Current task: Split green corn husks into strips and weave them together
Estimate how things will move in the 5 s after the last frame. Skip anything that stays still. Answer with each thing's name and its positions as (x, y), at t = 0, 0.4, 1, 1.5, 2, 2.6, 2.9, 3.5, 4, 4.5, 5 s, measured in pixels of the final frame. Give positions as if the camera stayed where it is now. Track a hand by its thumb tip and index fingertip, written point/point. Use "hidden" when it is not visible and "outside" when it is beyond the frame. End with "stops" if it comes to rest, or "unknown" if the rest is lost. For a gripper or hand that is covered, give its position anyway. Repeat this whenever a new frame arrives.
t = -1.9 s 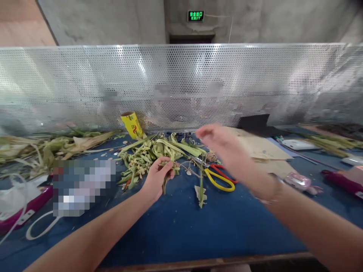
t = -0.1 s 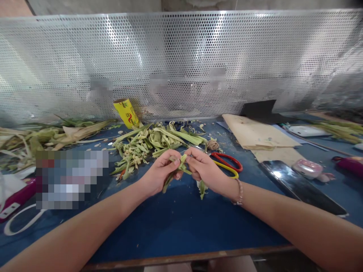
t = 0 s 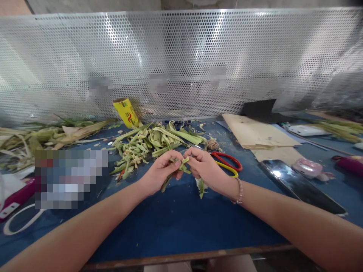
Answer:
woven green corn husk piece: (180, 165) (179, 162) (180, 163) (179, 166) (183, 165) (184, 169) (185, 170) (179, 168) (177, 166) (180, 169) (183, 172)
left hand: (182, 161)/(181, 161) (184, 166)/(177, 150) (184, 162)/(181, 161) (176, 153)/(175, 157) (181, 162)/(183, 161) (188, 162)/(187, 160) (188, 165)/(184, 163) (180, 160)/(179, 161) (179, 159)/(177, 160) (184, 161)/(181, 162) (185, 164)/(185, 168)
right hand: (182, 157)/(186, 162) (181, 155)/(184, 158) (180, 156)/(180, 158) (180, 152)/(181, 157) (183, 153)/(183, 158) (185, 157)/(179, 160) (182, 158)/(179, 160) (187, 163)/(185, 164) (187, 164)/(183, 168) (191, 165)/(188, 167) (197, 159)/(187, 161)

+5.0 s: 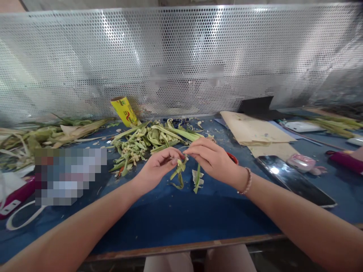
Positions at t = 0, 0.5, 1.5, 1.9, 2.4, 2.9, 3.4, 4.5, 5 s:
left hand: (181, 160)/(181, 164) (182, 160)/(181, 161) (182, 161)/(182, 160) (187, 166)/(187, 166) (186, 169)/(186, 166) (185, 166)/(185, 165) (183, 165)/(183, 165) (182, 164)/(184, 166) (183, 168)/(185, 167)
right hand: (193, 155)/(184, 157) (185, 163)/(177, 163) (189, 156)/(188, 158) (193, 159)/(193, 159) (191, 158)/(190, 157) (189, 159)/(187, 160) (188, 163)/(184, 164) (184, 168)/(187, 168) (187, 170)/(189, 172)

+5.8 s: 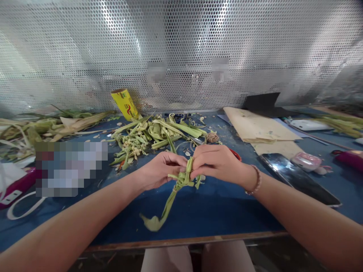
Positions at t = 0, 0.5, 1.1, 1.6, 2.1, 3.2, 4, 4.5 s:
woven green corn husk piece: (181, 181) (181, 186) (182, 189) (182, 173) (190, 165) stops
left hand: (191, 172)/(189, 172) (191, 180)/(188, 178) (192, 183)/(190, 182) (189, 164)/(183, 166) (186, 157)/(184, 160) (181, 160)/(182, 157) (180, 153)/(178, 159) (183, 157)/(181, 159)
right hand: (190, 178)/(193, 178) (188, 181)/(193, 178) (188, 183)/(194, 182) (190, 165)/(188, 165) (187, 157)/(188, 160) (184, 155)/(181, 159) (186, 152)/(186, 158) (187, 152)/(186, 155)

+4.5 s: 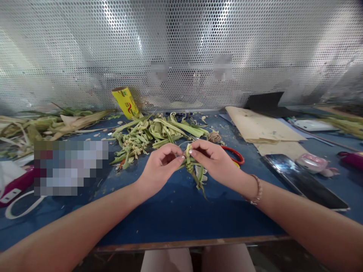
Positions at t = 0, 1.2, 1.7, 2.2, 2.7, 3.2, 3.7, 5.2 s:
woven green corn husk piece: (191, 165) (190, 166) (187, 173) (181, 173) (183, 170) (185, 167) stops
left hand: (185, 157)/(183, 159) (190, 161)/(185, 157) (194, 166)/(192, 163) (195, 165)/(191, 168) (192, 160)/(188, 158) (191, 161)/(190, 156) (187, 156)/(186, 152) (186, 158)/(181, 149)
right hand: (189, 152)/(188, 155) (195, 149)/(187, 144) (197, 147)/(188, 147) (194, 153)/(185, 159) (196, 151)/(191, 153) (194, 145)/(194, 144) (195, 149)/(189, 147) (193, 157)/(181, 155)

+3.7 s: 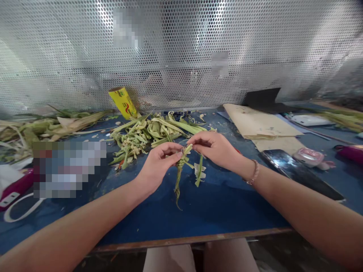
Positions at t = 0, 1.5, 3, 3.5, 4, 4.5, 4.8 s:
left hand: (185, 154)/(184, 150) (184, 156)/(179, 147) (182, 156)/(179, 155) (182, 156)/(181, 157) (182, 154)/(181, 157) (188, 159)/(186, 158) (189, 157)/(188, 158)
right hand: (193, 146)/(187, 145) (191, 155)/(180, 153) (189, 152)/(183, 157) (188, 151)/(183, 157) (191, 147)/(182, 147) (188, 147)/(187, 148) (188, 150)/(183, 150)

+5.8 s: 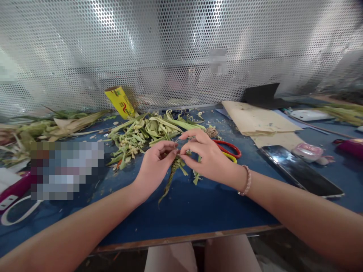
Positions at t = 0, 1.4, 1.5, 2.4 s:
left hand: (178, 149)/(179, 147) (179, 152)/(170, 146) (178, 152)/(167, 148) (177, 151)/(161, 149)

